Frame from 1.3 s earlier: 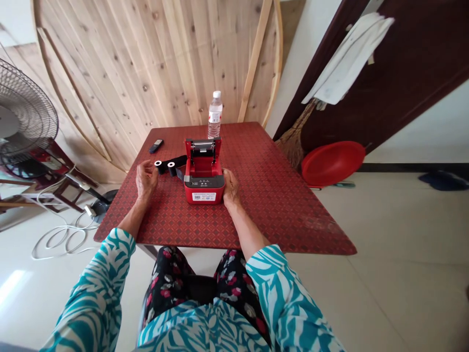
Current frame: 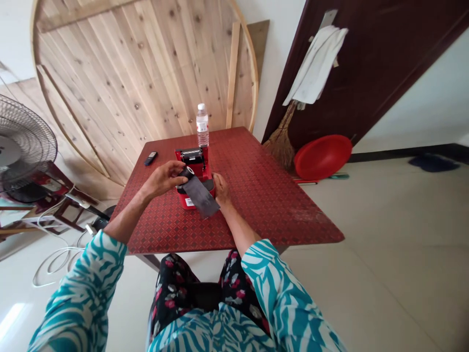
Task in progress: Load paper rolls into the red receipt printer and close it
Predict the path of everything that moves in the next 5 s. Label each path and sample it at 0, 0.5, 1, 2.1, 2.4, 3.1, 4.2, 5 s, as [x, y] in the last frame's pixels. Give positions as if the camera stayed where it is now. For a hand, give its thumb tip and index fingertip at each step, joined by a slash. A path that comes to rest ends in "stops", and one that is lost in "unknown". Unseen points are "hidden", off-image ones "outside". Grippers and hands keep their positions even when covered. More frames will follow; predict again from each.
black paper roll with white core: [186, 174] [198, 172] [196, 174] [188, 178] stops
left hand: [186, 179]/[187, 168] [190, 176]/[197, 175] [191, 181]/[197, 182] [191, 186]/[190, 186] [190, 187]/[188, 186] [179, 187]/[187, 182] [176, 183]/[176, 181] [179, 186]/[179, 180]
right hand: [215, 174]/[208, 174] [214, 174]/[208, 174] [214, 174]/[208, 174] [210, 144]/[205, 144] [217, 160]/[207, 162] [219, 175]/[208, 175] stops

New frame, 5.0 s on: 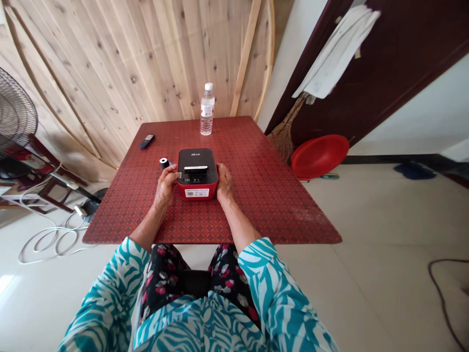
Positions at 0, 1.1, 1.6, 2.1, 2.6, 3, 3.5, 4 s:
black paper roll with white core: [195, 169] [195, 169] [201, 164] [203, 162] [135, 148] [151, 168] stops
black paper roll with white core: [164, 163] [164, 163] [164, 163] [164, 163] [164, 163] [164, 163] [164, 163] [154, 152]
left hand: [178, 175]/[178, 168] [177, 162]/[177, 158] [194, 165]/[198, 170] [194, 164]/[201, 161] [140, 156]/[136, 144] [153, 171]/[151, 163] [159, 163]/[157, 155] [161, 157]/[158, 152]

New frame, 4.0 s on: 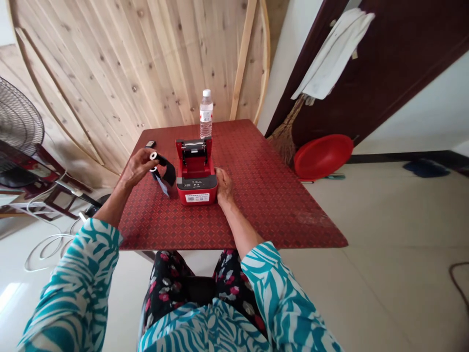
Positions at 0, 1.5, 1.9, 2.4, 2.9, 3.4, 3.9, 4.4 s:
black paper roll with white core: [155, 158] hidden [193, 174] stops
right hand: [219, 169]/[212, 168] [218, 169]/[212, 168] [217, 144]/[213, 141] [222, 161]/[210, 162] [222, 169]/[210, 168] [223, 169]/[214, 168] [221, 170]/[211, 169] [221, 170]/[210, 169]

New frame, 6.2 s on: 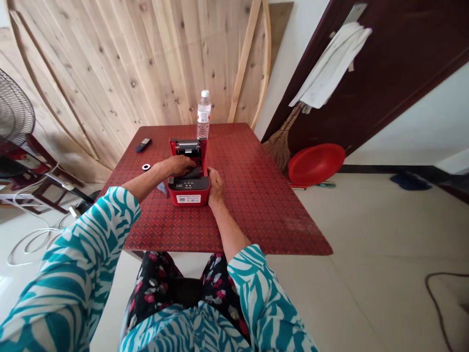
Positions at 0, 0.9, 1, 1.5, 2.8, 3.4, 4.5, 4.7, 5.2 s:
black paper roll with white core: [147, 169] [147, 169] [147, 169] [147, 169] [148, 158] [184, 168] [187, 178] stops
black paper roll with white core: [190, 170] [188, 165] [177, 155] [153, 158] hidden [153, 160] stops
left hand: [185, 170]/[196, 172] [183, 167]/[187, 161] [173, 160]/[175, 152] [156, 165]/[152, 158] [151, 169]/[154, 158] [183, 173]/[190, 172] [183, 191]/[179, 173] [184, 193]/[169, 163] [185, 192]/[179, 175]
right hand: [212, 171]/[205, 168] [211, 170]/[203, 169] [211, 170]/[203, 169] [211, 171]/[205, 170] [211, 170]/[203, 169] [209, 170]/[203, 168] [209, 141]/[204, 141] [212, 148]/[202, 150] [215, 170]/[203, 170]

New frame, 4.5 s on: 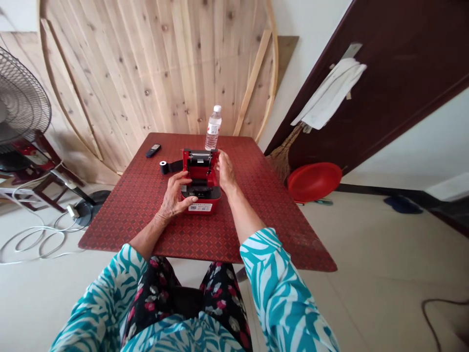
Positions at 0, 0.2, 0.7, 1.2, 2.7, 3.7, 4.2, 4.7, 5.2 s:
black paper roll with white core: [199, 184] [199, 184] [199, 184] [199, 184] [199, 184] [199, 178] [204, 174] [153, 164] [155, 176]
left hand: [196, 199]/[191, 181] [197, 200]/[183, 170] [197, 199]/[191, 182] [182, 192]/[182, 172] [183, 189]/[186, 178] [192, 181]/[202, 178] [201, 176]/[208, 173] [158, 172]/[150, 163] [158, 182]/[155, 173]
right hand: [222, 153]/[215, 152] [224, 159]/[213, 161] [226, 180]/[213, 179] [226, 179]/[217, 175] [224, 180]/[213, 177] stops

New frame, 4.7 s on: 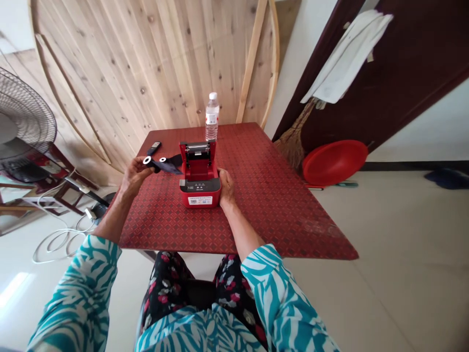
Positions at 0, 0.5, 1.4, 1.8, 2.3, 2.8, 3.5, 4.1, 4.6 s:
black paper roll with white core: [149, 162] [155, 174] stops
black paper roll with white core: [163, 162] [163, 162] [159, 152] [133, 150] [196, 170] [196, 171] [199, 178] hidden hidden
left hand: [156, 169]/[148, 162] [160, 180]/[156, 171] [163, 156]/[159, 153] [128, 150]/[134, 138] [198, 171]/[203, 167] [200, 172]/[202, 175] [191, 185]/[198, 185] [186, 192]/[191, 182] [180, 183]/[188, 180]
right hand: [222, 171]/[214, 169] [222, 172]/[214, 170] [221, 170]/[214, 168] [221, 170]/[214, 168] [220, 169]/[213, 167] [220, 169]/[213, 168] [224, 145]/[220, 144] [226, 166]/[213, 166] [226, 172]/[213, 172]

